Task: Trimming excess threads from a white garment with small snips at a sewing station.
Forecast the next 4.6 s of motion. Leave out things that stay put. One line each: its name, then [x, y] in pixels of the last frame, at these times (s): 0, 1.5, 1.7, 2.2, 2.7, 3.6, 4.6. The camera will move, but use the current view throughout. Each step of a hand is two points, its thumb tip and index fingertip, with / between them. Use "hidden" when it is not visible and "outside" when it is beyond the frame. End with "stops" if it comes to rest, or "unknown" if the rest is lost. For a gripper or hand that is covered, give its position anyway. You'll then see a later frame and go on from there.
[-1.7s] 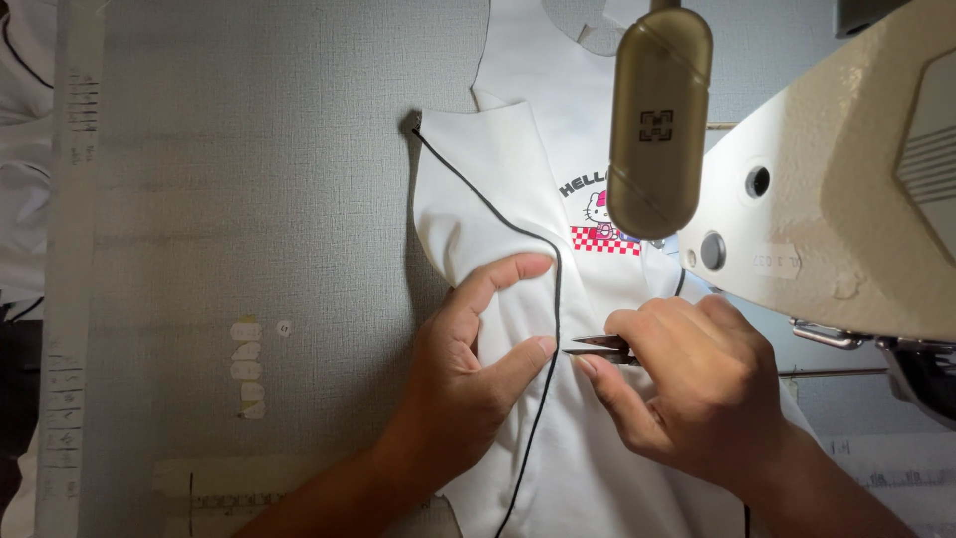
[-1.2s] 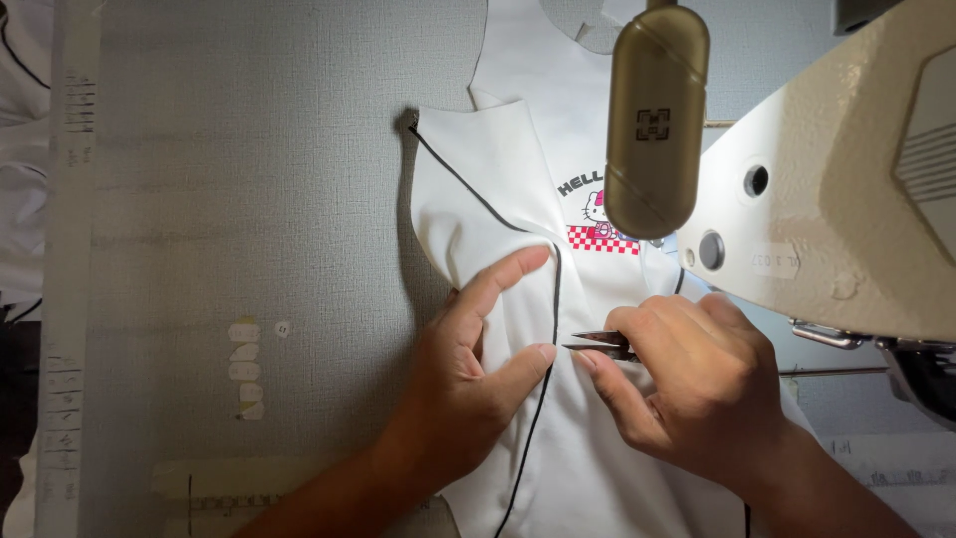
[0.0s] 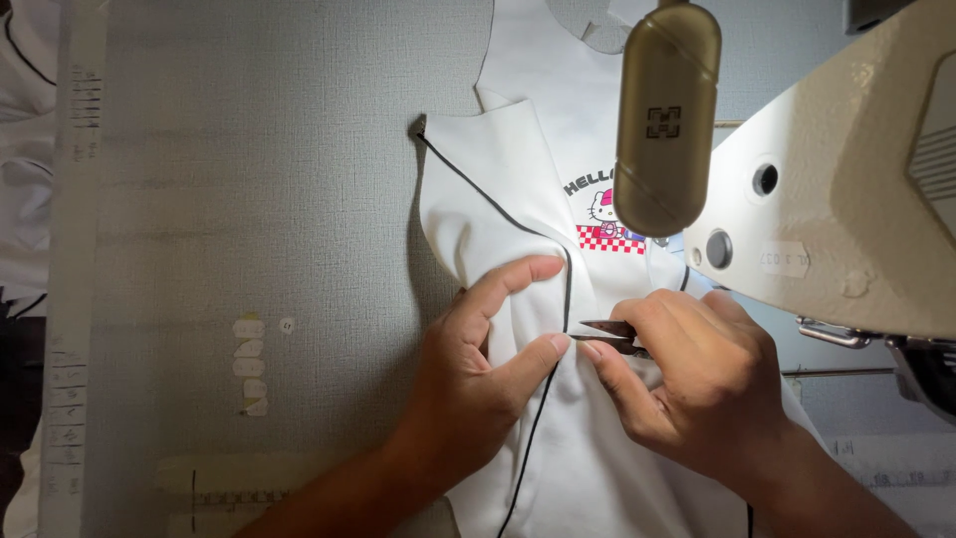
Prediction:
small black thread snips: [617, 336] [626, 336] [637, 341] [613, 353] [612, 355] [612, 349] [618, 345]
left hand: [550, 343]/[552, 271] [548, 348]/[567, 284] [546, 349]/[575, 287] [542, 354]/[556, 260] [536, 359]/[558, 263] [543, 351]/[567, 269] [542, 350]/[570, 280]
right hand: [595, 338]/[620, 335] [601, 335]/[624, 328] [612, 344]/[630, 336] [589, 361]/[619, 346] [585, 358]/[616, 350] [587, 351]/[621, 343] [589, 345]/[623, 343]

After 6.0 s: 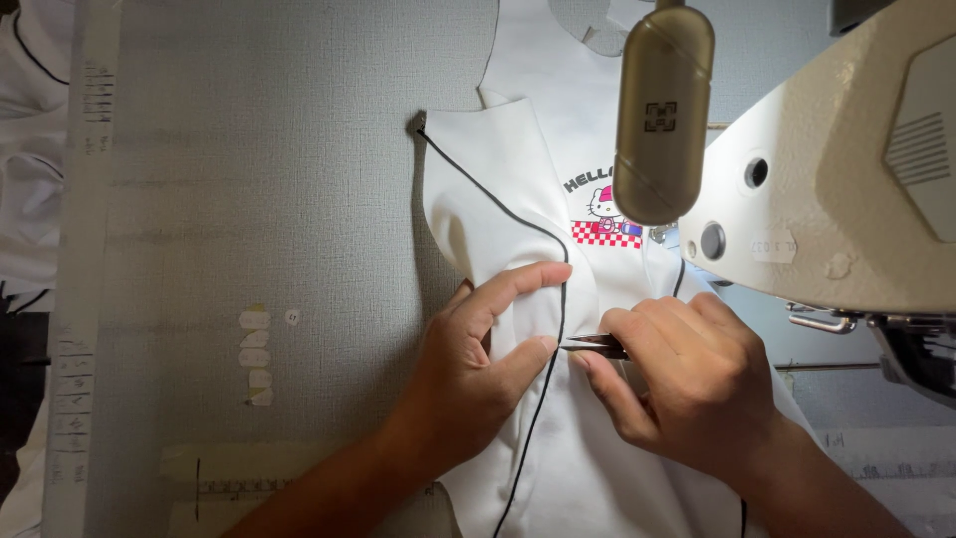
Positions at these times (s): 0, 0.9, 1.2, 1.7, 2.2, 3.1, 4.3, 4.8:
white Hello Kitty garment with black piping: [580, 293] [580, 372] [545, 353] [524, 358] [506, 337] [520, 328] [534, 318] [533, 318]
small black thread snips: [605, 345] [525, 294] [580, 243] [556, 293] [501, 433] [572, 417] [606, 341] [607, 344]
left hand: [535, 345]/[566, 275] [504, 365]/[533, 349] [474, 352]/[502, 254] [488, 357]/[462, 295] [473, 300]/[471, 299] [508, 326]/[539, 289] [534, 338]/[574, 278] [530, 346]/[572, 277]
right hand: [583, 353]/[612, 338] [504, 325]/[469, 326] [541, 268]/[551, 278] [552, 304]/[564, 322] [497, 404]/[519, 384] [531, 411]/[539, 363] [584, 336]/[612, 340] [587, 340]/[615, 340]

